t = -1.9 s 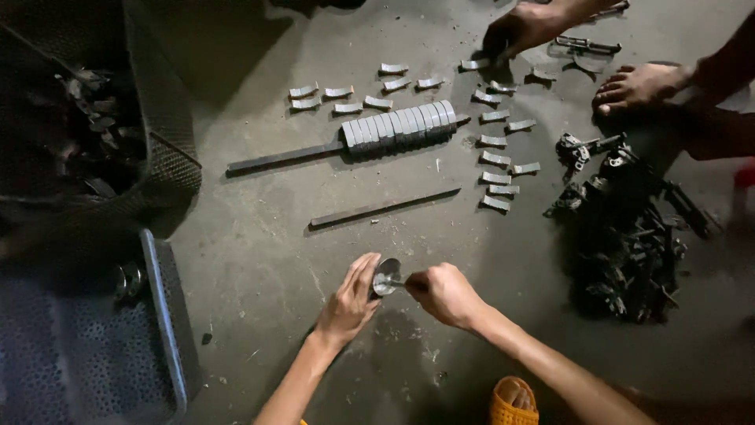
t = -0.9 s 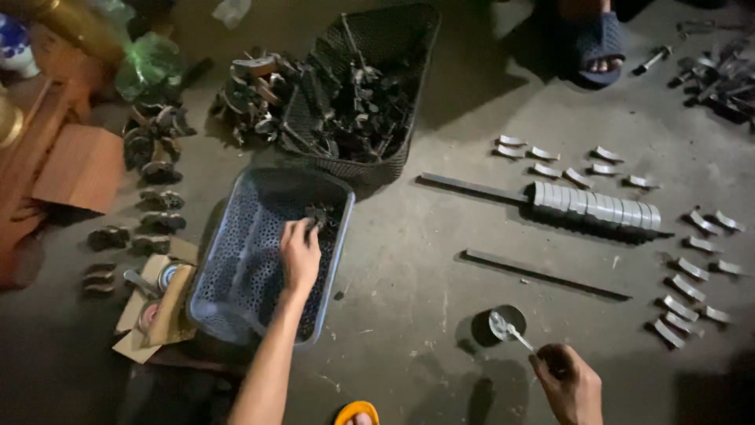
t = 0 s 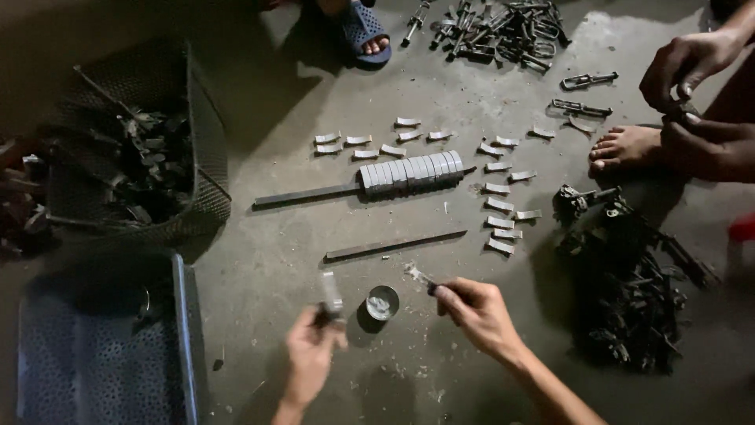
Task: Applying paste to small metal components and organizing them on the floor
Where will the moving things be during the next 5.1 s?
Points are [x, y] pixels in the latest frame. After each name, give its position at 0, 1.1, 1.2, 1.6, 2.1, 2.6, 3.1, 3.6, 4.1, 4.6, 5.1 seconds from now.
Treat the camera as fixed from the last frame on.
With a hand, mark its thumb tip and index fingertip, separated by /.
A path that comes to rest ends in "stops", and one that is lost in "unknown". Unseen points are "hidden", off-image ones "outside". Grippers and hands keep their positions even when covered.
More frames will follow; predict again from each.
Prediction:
small flat metal spatula: [422, 280] [416, 316] [412, 316] [419, 320] [415, 323] [414, 329] [415, 318] [424, 313] [430, 303] [407, 303] [386, 309]
curved metal shoe piece: [332, 296] [384, 304] [392, 309] [386, 306] [392, 309] [388, 308] [396, 318] [406, 334] [339, 209] [348, 180] [348, 180]
curved metal shoe piece: [145, 307] [145, 307] [145, 307] [145, 307] [145, 307] [145, 307] [145, 307] [145, 307] [145, 307] [145, 307] [111, 330]
left hand: [338, 325]/[340, 315] [396, 341]/[394, 330] [401, 345]/[399, 330] [397, 342]/[396, 330] [403, 346]/[403, 329] [398, 343]/[398, 333] [399, 356]/[396, 338] [403, 370]/[402, 354] [343, 234]/[345, 226] [333, 226]/[334, 218] [127, 340]/[125, 332]
right hand: [440, 295]/[431, 296] [438, 329]/[432, 312] [434, 327]/[427, 310] [445, 331]/[437, 321] [438, 335]/[433, 335] [440, 346]/[437, 339] [432, 328]/[431, 329] [441, 322]/[442, 335] [443, 320]/[435, 328] [424, 314]/[418, 322] [400, 322]/[403, 318]

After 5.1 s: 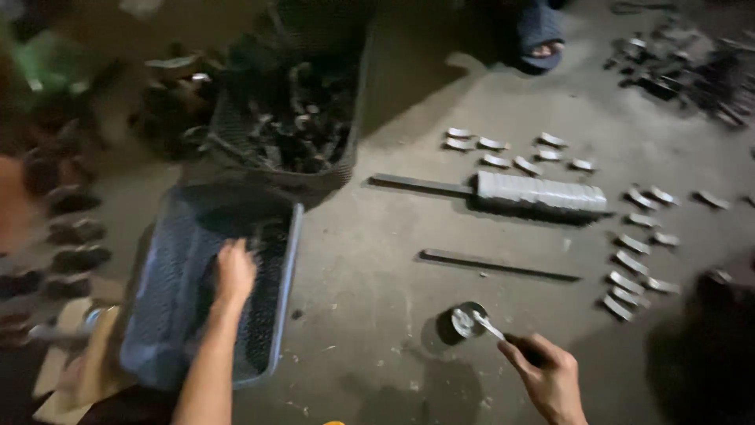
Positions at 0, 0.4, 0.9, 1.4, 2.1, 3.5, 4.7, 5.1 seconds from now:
small flat metal spatula: [491, 328] [524, 320] [510, 346] [527, 357] [534, 354] [529, 344] [519, 323] [522, 342]
curved metal shoe piece: [239, 244] [292, 248] [507, 335] [503, 329] [525, 352] [469, 182] [500, 183] [500, 183]
curved metal shoe piece: hidden hidden hidden hidden hidden hidden [279, 265] [491, 325]
left hand: [246, 257]/[246, 250] [297, 276]/[300, 271] [505, 377]/[501, 356] [499, 369]/[498, 358] [501, 386]/[508, 368] [467, 198]/[469, 187] [297, 295]/[289, 284] [490, 366]/[495, 349]
right hand: [504, 348]/[506, 345] [532, 341]/[537, 325] [531, 370]/[522, 371] [549, 381]/[544, 373] [554, 371]/[549, 373] [541, 363]/[525, 370] [529, 342]/[534, 328] [543, 362]/[532, 369]

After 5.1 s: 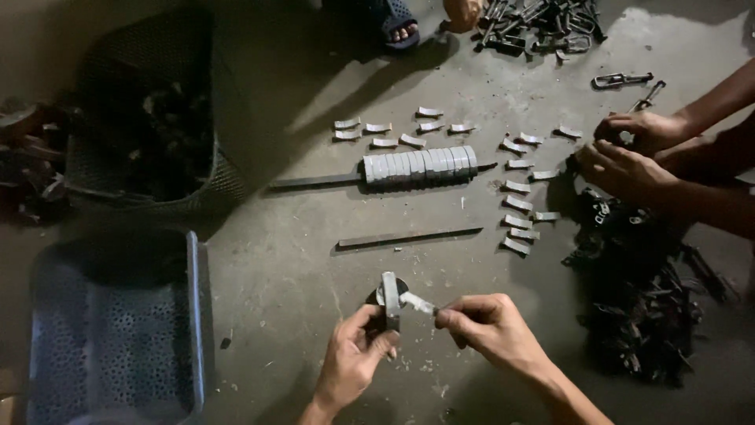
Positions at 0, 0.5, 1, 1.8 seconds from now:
small flat metal spatula: [421, 306] [420, 316] [426, 322] [442, 311]
curved metal shoe piece: [390, 300] [402, 306] [405, 304] [422, 334]
left hand: [397, 337]/[399, 321] [407, 345]/[406, 328] [409, 343]/[403, 327] [404, 367]/[412, 354]
right hand: [440, 318]/[435, 328] [439, 327]/[439, 332] [444, 332]/[445, 333] [458, 321]/[460, 335]

